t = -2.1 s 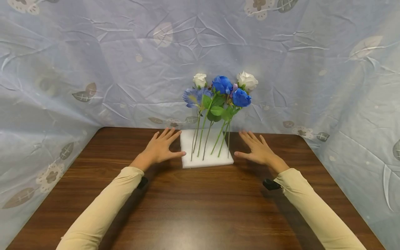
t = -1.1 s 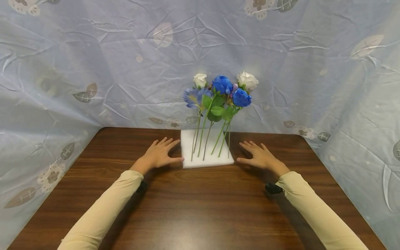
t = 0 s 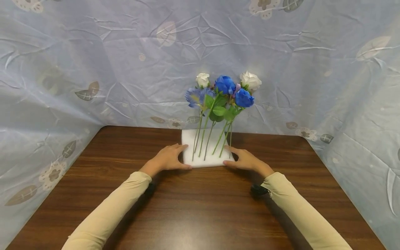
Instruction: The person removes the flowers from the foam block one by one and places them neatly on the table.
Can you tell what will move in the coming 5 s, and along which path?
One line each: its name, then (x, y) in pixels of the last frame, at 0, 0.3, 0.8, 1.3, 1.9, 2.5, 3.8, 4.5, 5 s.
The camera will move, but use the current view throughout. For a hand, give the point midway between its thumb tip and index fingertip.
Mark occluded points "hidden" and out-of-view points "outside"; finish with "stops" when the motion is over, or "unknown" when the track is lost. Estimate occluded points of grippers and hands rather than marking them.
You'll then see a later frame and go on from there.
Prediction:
white foam block: (207, 149) (204, 148) (198, 148) (192, 146) (187, 146) (180, 146) (164, 145) stops
purple iris flower: (238, 89) (234, 88) (228, 88) (221, 88) (217, 88) (208, 88) (191, 88) stops
blue rose with leafy stem: (224, 86) (220, 85) (213, 85) (205, 84) (200, 84) (191, 83) (173, 82) stops
light blue iris flower: (199, 99) (195, 98) (190, 97) (183, 96) (179, 95) (172, 95) (157, 93) stops
left hand: (189, 155) (187, 155) (181, 154) (174, 153) (168, 152) (162, 153) (146, 152) (147, 151) (148, 145)
right hand: (224, 153) (221, 153) (215, 152) (208, 152) (203, 152) (197, 151) (181, 152) (181, 150) (182, 144)

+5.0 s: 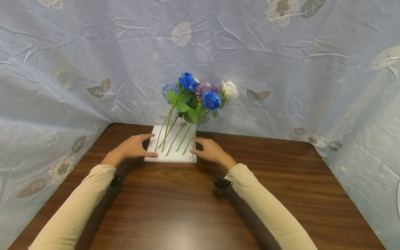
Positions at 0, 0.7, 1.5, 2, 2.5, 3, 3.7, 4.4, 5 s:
purple iris flower: (204, 89) (204, 89) (207, 87) (210, 83) (223, 76) (232, 76) (248, 75) (254, 97) (238, 119)
right hand: (191, 144) (193, 139) (195, 136) (200, 129) (213, 122) (225, 121) (237, 120) (243, 141) (232, 158)

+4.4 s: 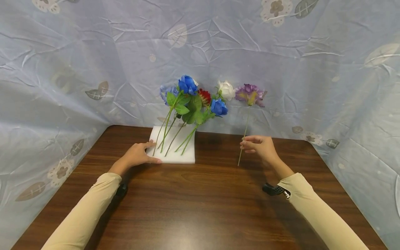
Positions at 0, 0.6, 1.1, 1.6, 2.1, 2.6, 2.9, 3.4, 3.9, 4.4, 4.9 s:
purple iris flower: (251, 97) (235, 119) (223, 128) (215, 130) (211, 133) (208, 136) stops
right hand: (241, 141) (231, 158) (223, 163) (217, 164) (212, 166) (211, 167) (210, 167) (210, 166) (206, 146) (184, 128) (173, 121)

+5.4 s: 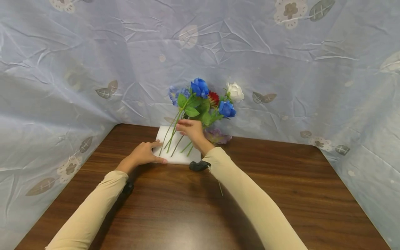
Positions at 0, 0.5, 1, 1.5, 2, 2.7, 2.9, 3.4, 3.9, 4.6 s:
blue rose with leafy stem: (199, 88) (197, 88) (194, 88) (194, 88) (194, 87) (199, 85) (200, 84) (201, 83) (204, 87) (224, 93)
right hand: (176, 124) (173, 125) (171, 126) (171, 127) (171, 126) (174, 125) (175, 125) (181, 128) (191, 136) (213, 143)

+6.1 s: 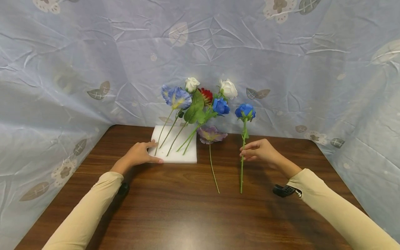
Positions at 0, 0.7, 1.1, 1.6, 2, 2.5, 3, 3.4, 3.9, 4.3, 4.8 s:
blue rose with leafy stem: (246, 113) (230, 125) (226, 128) (224, 130) (224, 131) stops
right hand: (241, 152) (231, 156) (227, 157) (225, 158) (223, 159) (219, 161) (215, 161) (215, 161) (217, 160) (219, 155) (208, 145)

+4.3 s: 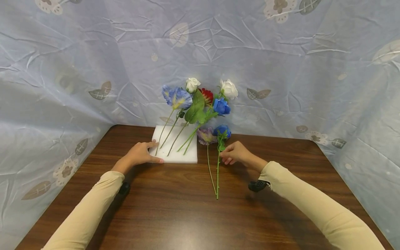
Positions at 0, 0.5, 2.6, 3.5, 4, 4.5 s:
light blue iris flower: (177, 98) (177, 98) (177, 98) (175, 99) (164, 100) (161, 101)
right hand: (220, 156) (208, 145) (165, 128) (159, 132) (155, 135) (154, 137)

